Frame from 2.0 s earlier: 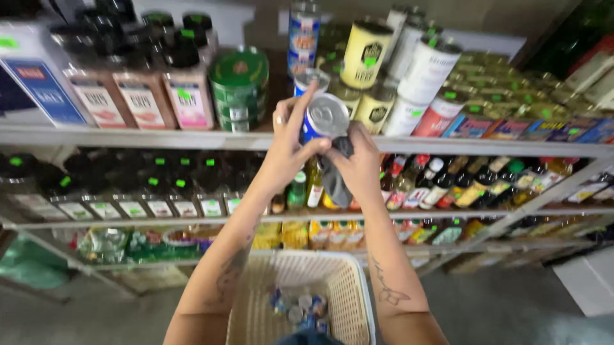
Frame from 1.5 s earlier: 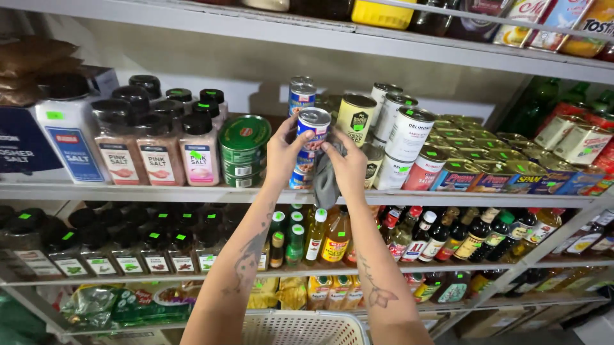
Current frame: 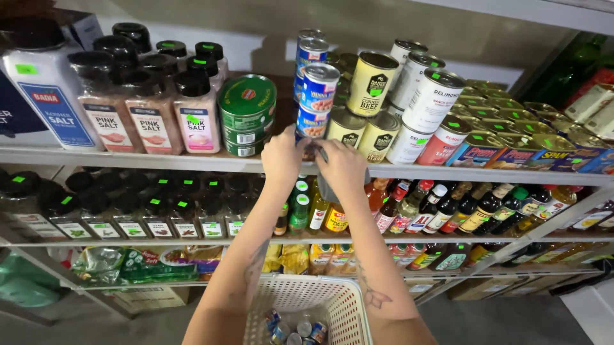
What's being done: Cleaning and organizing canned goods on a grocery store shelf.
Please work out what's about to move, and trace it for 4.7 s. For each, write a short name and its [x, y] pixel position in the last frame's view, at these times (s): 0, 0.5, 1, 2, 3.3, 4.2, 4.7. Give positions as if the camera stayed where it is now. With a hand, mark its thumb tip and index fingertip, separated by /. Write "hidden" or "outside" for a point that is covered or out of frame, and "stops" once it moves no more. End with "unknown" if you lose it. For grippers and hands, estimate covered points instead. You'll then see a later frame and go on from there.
blue Vienna sausage can: [319, 88] [314, 76] [316, 71] [316, 70] hidden hidden hidden
blue Vienna sausage can: [312, 122] [309, 108] [309, 102] [307, 113] stops
blue Vienna sausage can: [308, 148] [305, 131] [305, 125] [307, 123] hidden hidden hidden
blue Vienna sausage can: hidden hidden hidden hidden hidden [284, 295] [297, 298]
gray cleaning cloth: [328, 186] [330, 186] [326, 180] [326, 180] [312, 249] [293, 316] [304, 308]
left hand: [309, 145]/[294, 132] [306, 128]/[294, 122] [303, 126]/[300, 117] [298, 125]/[301, 117] [307, 243]/[303, 230] [271, 309]/[274, 307] [295, 303]/[292, 297]
right hand: [316, 156]/[319, 146] [312, 153]/[314, 133] [318, 150]/[313, 127] [311, 151]/[312, 123] [316, 221]/[312, 218] [283, 310]/[291, 286] [296, 294]/[301, 290]

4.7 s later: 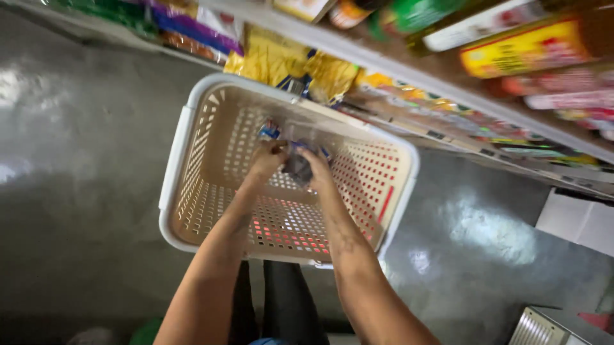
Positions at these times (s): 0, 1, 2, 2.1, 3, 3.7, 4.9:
blue Vienna sausage can: [293, 151] [348, 99] [384, 86] [412, 92] [499, 126] [496, 116] hidden
gray cleaning cloth: [298, 168] [442, 149] [331, 177] [379, 186] [451, 219] [424, 222] [498, 240]
left hand: [288, 155]/[286, 145] [342, 126]/[375, 43] [414, 70]/[385, 23] [422, 93]/[409, 30] [572, 144]/[498, 27] [556, 162]/[510, 15] unknown
right hand: [295, 148]/[301, 145] [376, 159]/[400, 108] [387, 120]/[477, 55] [478, 124]/[470, 67] [539, 160]/[575, 142] [598, 148]/[588, 101] outside

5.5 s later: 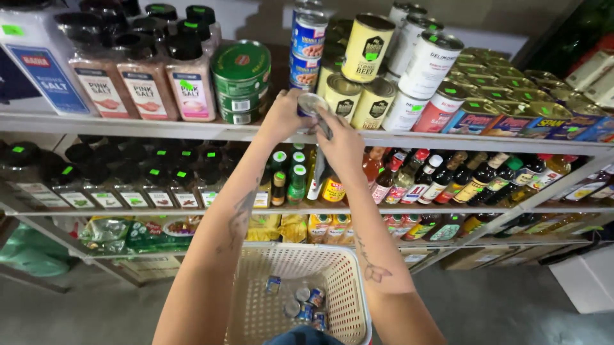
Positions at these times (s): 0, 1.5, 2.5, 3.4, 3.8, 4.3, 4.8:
gray cleaning cloth: [319, 158] [320, 137] [313, 139] stops
left hand: [318, 126]/[306, 97] [290, 46]/[286, 59] [285, 45]/[294, 60] [290, 56]/[287, 71] [291, 55]/[288, 68] [282, 59]/[286, 75] [325, 74]/[298, 57]
right hand: [316, 132]/[318, 108] [296, 96]/[309, 82] [300, 96]/[309, 88] [300, 97]/[314, 88] [301, 101]/[317, 82] stops

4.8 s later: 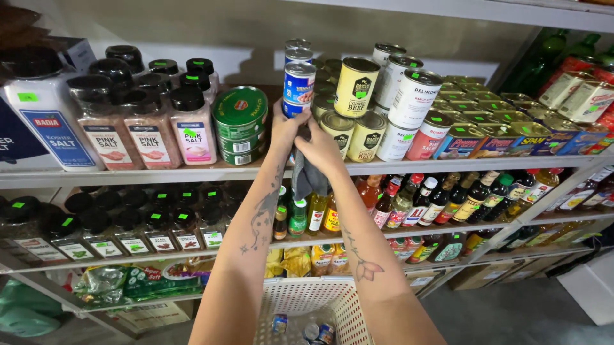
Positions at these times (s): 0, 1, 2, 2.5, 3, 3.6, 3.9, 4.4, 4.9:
gray cleaning cloth: [308, 173] [307, 175] [305, 174] [301, 175] [318, 199] [312, 194] [300, 173] stops
left hand: [315, 111]/[289, 97] [316, 109]/[290, 97] [315, 109]/[295, 101] [315, 109]/[294, 102] [294, 143]/[288, 132] [289, 113]/[283, 114] [274, 95]/[282, 111] [275, 91]/[278, 104] [271, 82]/[272, 98]
right hand: [294, 141]/[307, 119] [294, 136]/[302, 126] [292, 132]/[305, 126] [293, 133]/[303, 125] [315, 160]/[307, 147] [305, 155]/[302, 130] [283, 135]/[293, 121] [286, 130]/[297, 124] [288, 130]/[300, 115]

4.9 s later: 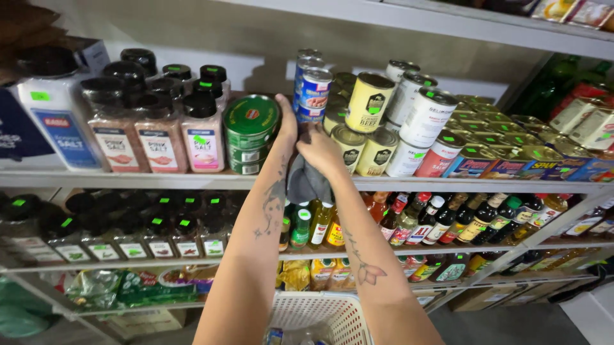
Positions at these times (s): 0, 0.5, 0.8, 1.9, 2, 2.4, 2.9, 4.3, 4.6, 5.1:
blue Vienna sausage can: outside outside outside outside outside outside outside [309, 340] [298, 303] [288, 276]
gray cleaning cloth: [306, 179] [306, 179] [306, 177] [328, 199] [329, 198] [328, 198] [328, 214] [312, 342] [310, 311] [296, 268]
left hand: [283, 91]/[283, 106] [286, 85]/[300, 103] [276, 87]/[294, 104] [299, 110]/[300, 132] [298, 117]/[299, 140] [291, 122]/[296, 142] [302, 148]/[305, 140] [292, 342]/[291, 342] [298, 299]/[293, 297] [298, 289]/[280, 259]
right hand: [300, 139]/[311, 125] [299, 139]/[312, 126] [298, 140]/[312, 127] [321, 159]/[320, 154] [321, 161]/[320, 157] [319, 159]/[316, 151] [329, 185]/[326, 173] [305, 344]/[304, 326] [306, 294]/[307, 294] [295, 270]/[303, 256]

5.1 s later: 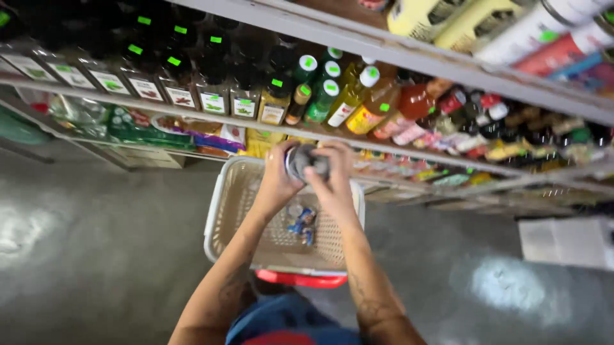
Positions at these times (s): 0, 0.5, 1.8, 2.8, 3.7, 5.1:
blue Vienna sausage can: [296, 162] [314, 165] [334, 135] [343, 145] [315, 136] [313, 127]
gray cleaning cloth: [314, 163] [350, 165] [374, 165] [352, 179] [362, 148] [371, 129]
left hand: [307, 180]/[296, 146] [310, 178]/[322, 146] [342, 149]/[326, 127] [382, 176]/[350, 125] [326, 168]/[327, 129] [337, 168]/[328, 119]
right hand: [312, 165]/[323, 152] [328, 163]/[335, 162] [376, 152]/[380, 133] [376, 139]/[354, 136] [320, 155]/[324, 146] [313, 134]/[313, 113]

